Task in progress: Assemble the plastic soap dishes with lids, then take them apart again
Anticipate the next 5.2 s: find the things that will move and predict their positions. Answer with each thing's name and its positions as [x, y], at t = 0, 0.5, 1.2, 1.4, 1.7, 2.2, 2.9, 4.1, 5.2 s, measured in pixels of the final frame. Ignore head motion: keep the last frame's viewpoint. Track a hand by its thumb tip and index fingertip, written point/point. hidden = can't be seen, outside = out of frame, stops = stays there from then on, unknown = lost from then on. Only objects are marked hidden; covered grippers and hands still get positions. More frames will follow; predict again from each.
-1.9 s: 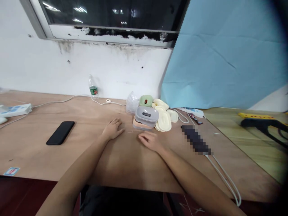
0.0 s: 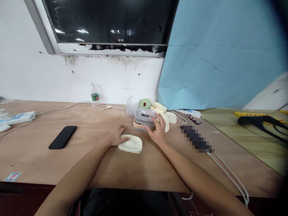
gray slotted soap dish: [145, 116] [140, 121] [134, 144] [133, 142] [133, 140] [132, 140] [132, 141] [130, 136] [93, 116]
clear plastic lid: hidden hidden hidden hidden [133, 100] [133, 97] [133, 128] [130, 132] [93, 114]
left hand: [129, 138]/[127, 127] [125, 130]/[121, 116] [131, 145]/[136, 134] [131, 145]/[136, 133] [131, 143]/[134, 132] [128, 133]/[129, 124] [124, 127]/[126, 123] [124, 127]/[124, 125] [102, 121]/[98, 115]
right hand: [146, 126]/[149, 116] [144, 130]/[147, 122] [139, 156]/[143, 143] [137, 152]/[141, 142] [137, 103]/[137, 103] [133, 99]/[137, 92] [141, 127]/[140, 123] [135, 138]/[134, 130] [148, 127]/[148, 130]

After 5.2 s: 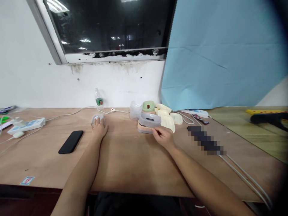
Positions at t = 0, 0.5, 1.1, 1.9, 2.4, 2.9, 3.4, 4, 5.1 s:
gray slotted soap dish: [98, 121] [90, 122] stops
clear plastic lid: [98, 118] [90, 120] stops
cream soap dish tray: [168, 124] [166, 125] [167, 124] [134, 145] [134, 145] [134, 145] hidden hidden hidden
gray slotted soap dish: [149, 119] [149, 119] [149, 119] [149, 119] [148, 119] [133, 133] [135, 141] stops
clear plastic lid: hidden hidden hidden hidden hidden hidden hidden [135, 107] [134, 133]
left hand: [107, 125]/[102, 119] [108, 124]/[100, 119] [122, 133]/[121, 129] [128, 135]/[126, 128] [128, 138]/[129, 131] unknown
right hand: [152, 130]/[152, 132] [172, 120]/[175, 121] [174, 121]/[175, 121] [142, 135]/[140, 134] [154, 124]/[155, 120] [142, 139]/[141, 133] [142, 145]/[142, 140] [136, 109]/[136, 104] [142, 129]/[141, 128]

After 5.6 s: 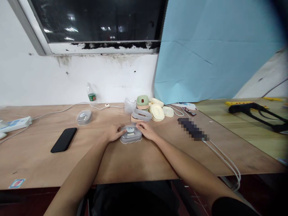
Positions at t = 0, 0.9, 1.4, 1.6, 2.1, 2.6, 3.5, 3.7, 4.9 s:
gray slotted soap dish: [131, 136] [126, 129] [82, 112] [83, 113] stops
clear plastic lid: [130, 130] [126, 125] [82, 109] [83, 110] stops
cream soap dish tray: [168, 112] [168, 112] [168, 112] [168, 112] [168, 112] [168, 111] [135, 114] [121, 135] [124, 138]
gray slotted soap dish: [142, 115] [142, 115] [142, 115] [142, 115] [142, 115] [142, 115] [142, 115] [142, 115] [125, 131]
left hand: [126, 130]/[125, 126] [121, 135]/[121, 120] [89, 115]/[73, 111] [91, 115]/[71, 114] [115, 120]/[108, 111] [128, 132]/[125, 126] [107, 117]/[110, 114] [114, 121]/[113, 118] [122, 125]/[122, 123]
right hand: [136, 126]/[135, 127] [133, 136]/[134, 122] [134, 134]/[134, 129] [134, 134]/[134, 129] [158, 114]/[157, 113] [169, 117]/[168, 112] [142, 126]/[142, 124] [129, 142]/[128, 137] [128, 138]/[124, 131]

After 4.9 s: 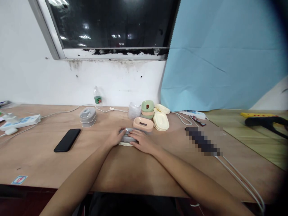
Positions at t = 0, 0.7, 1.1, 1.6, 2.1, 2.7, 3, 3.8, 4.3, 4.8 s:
clear plastic lid: hidden [133, 108] [133, 107] [128, 127] [129, 133] stops
left hand: [125, 130]/[125, 127] [127, 135]/[127, 129] [128, 135]/[128, 129] [120, 125]/[118, 117] [122, 128]/[122, 132] [123, 136]/[124, 130] [123, 135]/[122, 126] [122, 141]/[123, 126] [121, 142]/[123, 127] [121, 143]/[123, 126]
right hand: [130, 144]/[127, 136] [134, 113]/[133, 107] [135, 106]/[135, 103] [138, 130]/[138, 122] [135, 131]/[133, 131] [135, 130]/[134, 131] [134, 132]/[133, 129] [133, 134]/[135, 132] [134, 134]/[134, 128] [134, 133]/[134, 127]

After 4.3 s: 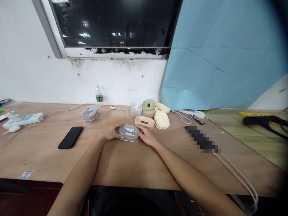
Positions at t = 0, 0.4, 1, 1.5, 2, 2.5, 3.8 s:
gray slotted soap dish: [129, 134] [129, 134] [89, 106] [89, 110] stops
clear plastic lid: [129, 130] [129, 129] [88, 102] [89, 107] stops
cream soap dish tray: [163, 107] [163, 107] [163, 107] [163, 107] [163, 107] [164, 108] [127, 141]
left hand: [124, 139]/[126, 125] [124, 140]/[125, 123] [94, 111]/[78, 103] [96, 111]/[78, 107] [124, 132]/[122, 126] stops
right hand: [136, 131]/[135, 126] [136, 130]/[136, 125] [135, 134]/[135, 132] [135, 135]/[134, 133] [138, 131]/[136, 130] [171, 109]/[171, 108] [140, 138]/[137, 131]

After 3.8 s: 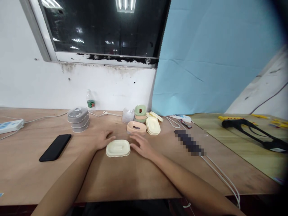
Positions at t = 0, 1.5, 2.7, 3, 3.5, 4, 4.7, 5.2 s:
pink slotted soap dish: [136, 127] [124, 145] [124, 146] [124, 147] [124, 146] [105, 129] [100, 126] [96, 124]
clear plastic lid: hidden [127, 114] [124, 142] [124, 142] [124, 142] [105, 126] [100, 123] [96, 122]
left hand: [115, 136]/[114, 132] [120, 139]/[123, 139] [120, 137]/[117, 141] [120, 139]/[116, 141] [121, 147]/[123, 135] [107, 131]/[104, 125] [103, 129]/[101, 124] [99, 128]/[97, 123]
right hand: [132, 144]/[129, 137] [129, 119]/[128, 116] [131, 137]/[130, 136] [130, 139]/[129, 140] [130, 137]/[129, 143] [129, 143]/[128, 140] [129, 144]/[128, 141] [140, 131]/[138, 129]

